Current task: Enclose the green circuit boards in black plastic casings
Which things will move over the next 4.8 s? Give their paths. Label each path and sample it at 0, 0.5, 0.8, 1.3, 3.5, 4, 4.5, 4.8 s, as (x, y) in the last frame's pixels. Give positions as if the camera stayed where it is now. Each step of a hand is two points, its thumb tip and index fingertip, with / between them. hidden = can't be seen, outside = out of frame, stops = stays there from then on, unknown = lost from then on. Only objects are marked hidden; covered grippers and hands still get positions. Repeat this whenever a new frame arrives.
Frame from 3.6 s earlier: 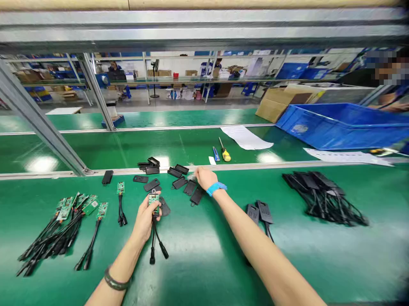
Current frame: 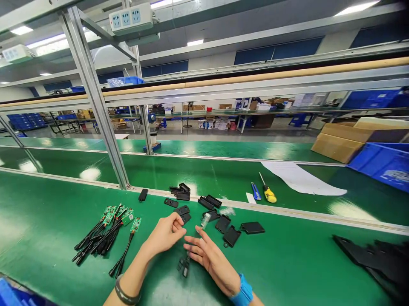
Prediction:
green circuit board with cables: (204, 222) (209, 221) (205, 226) (199, 231) hidden hidden (199, 233) (183, 249)
black casing base: hidden (185, 192) (192, 226) (196, 232) hidden hidden (198, 235) (184, 251)
left hand: (180, 227)/(181, 225) (184, 194)/(189, 190) (194, 213)/(196, 221) (200, 234)/(197, 221) unknown
right hand: (202, 237)/(195, 228) (219, 232)/(214, 226) (220, 236)/(213, 230) (213, 244)/(207, 234) unknown

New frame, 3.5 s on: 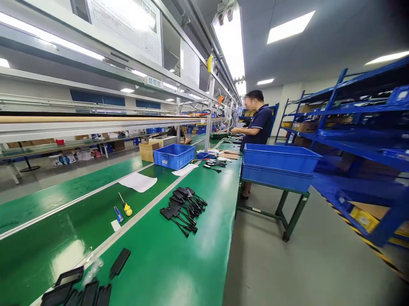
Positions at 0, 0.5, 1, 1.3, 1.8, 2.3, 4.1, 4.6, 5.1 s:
green circuit board with cables: hidden hidden outside outside outside outside outside outside (159, 289)
black casing lid: hidden hidden hidden hidden hidden outside outside outside (159, 287)

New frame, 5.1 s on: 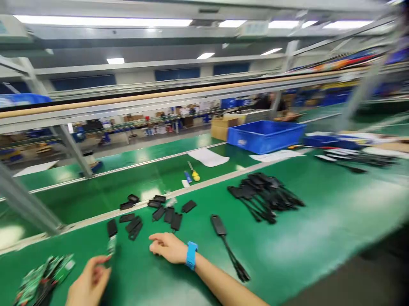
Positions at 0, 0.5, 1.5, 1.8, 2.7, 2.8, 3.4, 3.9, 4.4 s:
green circuit board with cables: (137, 246) (160, 234) (149, 243) (149, 247) (146, 248) (146, 248) (146, 249) (155, 255) (156, 257)
black casing base: (112, 228) (110, 228) (146, 244) (147, 248) (147, 249) (146, 249) (147, 252) (155, 256) (156, 258)
right hand: (152, 244)/(149, 239) (161, 243)/(161, 241) (161, 247)/(153, 241) (159, 252)/(153, 248) (155, 254)/(160, 263) (155, 254)/(160, 262) (156, 251)/(162, 258) (160, 251)/(157, 251) (160, 251)/(160, 254)

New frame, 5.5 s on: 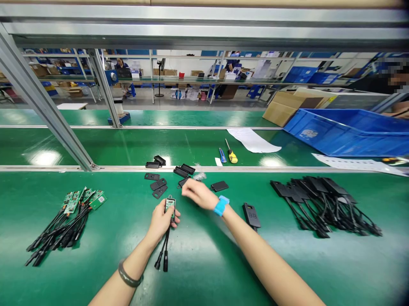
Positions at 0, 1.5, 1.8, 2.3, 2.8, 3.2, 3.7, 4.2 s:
green circuit board with cables: (170, 208) (182, 211) (182, 211) (181, 205) (241, 204) stops
black casing lid: (158, 184) (183, 209) (183, 209) (181, 203) (241, 203) stops
green circuit board with cables: hidden hidden hidden hidden hidden (90, 189) (193, 187) (180, 192)
black casing base: hidden hidden hidden hidden hidden (152, 166) (155, 163) (168, 194)
left hand: (177, 205)/(176, 205) (193, 227)/(188, 210) (192, 220)/(189, 210) (191, 227)/(182, 196) (86, 217)/(85, 209) (84, 200)/(85, 197) (152, 167)/(155, 156) (170, 187)/(173, 192)
right hand: (184, 190)/(185, 193) (187, 200)/(188, 200) (187, 199)/(189, 199) (181, 208)/(184, 191) (205, 208)/(204, 200) (174, 221)/(169, 222) (192, 197)/(184, 197) (195, 200)/(188, 196)

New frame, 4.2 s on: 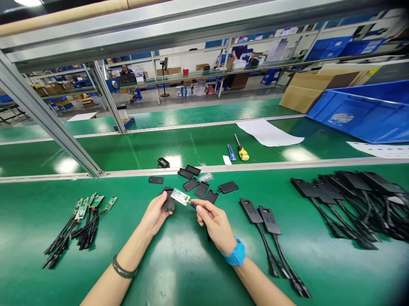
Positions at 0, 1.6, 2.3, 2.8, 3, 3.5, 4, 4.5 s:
green circuit board with cables: (181, 197) (175, 209) (171, 203) (171, 205) (171, 206) (172, 208) (176, 217) (175, 211)
black casing base: (169, 201) (175, 210) (173, 204) (172, 207) (172, 208) (172, 210) (174, 218) (173, 212)
black casing lid: (164, 194) (164, 194) (164, 194) (164, 194) (164, 194) (164, 194) (162, 195) (192, 192)
left hand: (170, 193)/(175, 197) (177, 205)/(176, 201) unknown
right hand: (197, 206)/(191, 202) (182, 219)/(187, 227) (177, 214)/(183, 214) (179, 208)/(179, 202) (180, 207)/(181, 202) (196, 191)/(195, 190) (169, 194)/(165, 189) (191, 186)/(190, 182)

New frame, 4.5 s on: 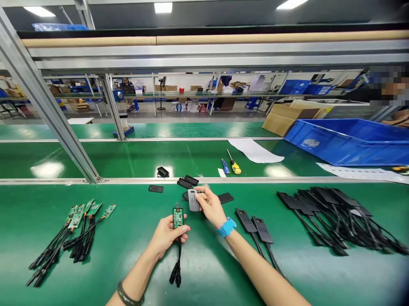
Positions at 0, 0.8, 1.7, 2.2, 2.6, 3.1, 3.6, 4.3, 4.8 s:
green circuit board with cables: (178, 218) (186, 225) hidden hidden hidden hidden hidden hidden hidden
black casing lid: (195, 201) (187, 223) (239, 214) (263, 198) hidden hidden hidden hidden hidden
green circuit board with cables: (109, 211) (109, 211) (109, 211) (109, 211) (109, 211) (110, 215) (188, 206) (186, 210) (180, 214)
black casing base: (163, 172) (163, 172) (163, 172) (163, 172) (163, 172) (163, 172) (162, 172) (178, 213) (178, 215)
left hand: (190, 227)/(186, 217) (198, 237)/(194, 227) (195, 232)/(189, 209) unknown
right hand: (194, 194)/(192, 190) (192, 216)/(192, 212) (231, 216)/(243, 201) (257, 203)/(261, 190) unknown

